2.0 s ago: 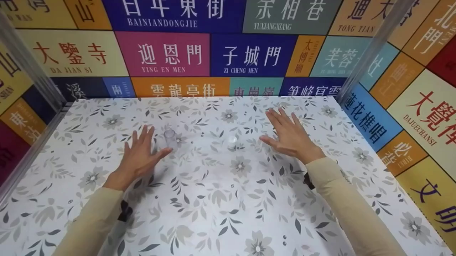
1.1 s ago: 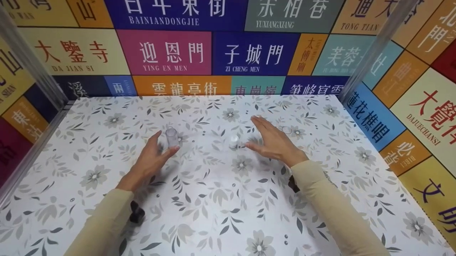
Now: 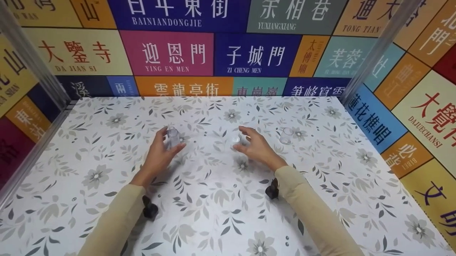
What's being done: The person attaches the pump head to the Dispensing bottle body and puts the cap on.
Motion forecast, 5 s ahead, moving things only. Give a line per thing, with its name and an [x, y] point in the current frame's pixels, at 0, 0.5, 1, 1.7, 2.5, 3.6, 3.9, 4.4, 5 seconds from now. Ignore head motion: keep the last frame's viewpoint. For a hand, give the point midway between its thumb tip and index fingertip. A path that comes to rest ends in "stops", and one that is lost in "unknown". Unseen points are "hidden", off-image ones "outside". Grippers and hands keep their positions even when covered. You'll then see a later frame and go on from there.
white pump head: [236, 142] [236, 142] [235, 141] [235, 141] [234, 139] [228, 134] [226, 132] [223, 128] [219, 124]
right hand: [241, 133] [237, 136] [235, 138] [237, 138] [235, 138] [231, 133] [229, 130] [227, 124] [222, 121]

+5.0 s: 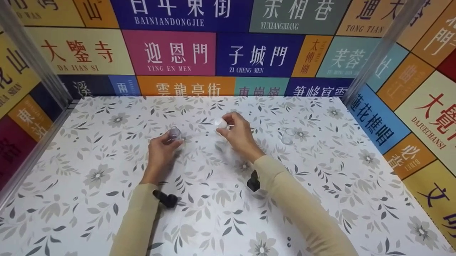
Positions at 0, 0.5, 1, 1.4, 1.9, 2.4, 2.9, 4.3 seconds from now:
white pump head: [221, 124] [214, 122] [207, 120] [202, 119] [193, 120] [184, 122] [183, 123] [171, 124]
right hand: [224, 121] [217, 119] [209, 117] [204, 116] [197, 118] [189, 120] [187, 119] [175, 121]

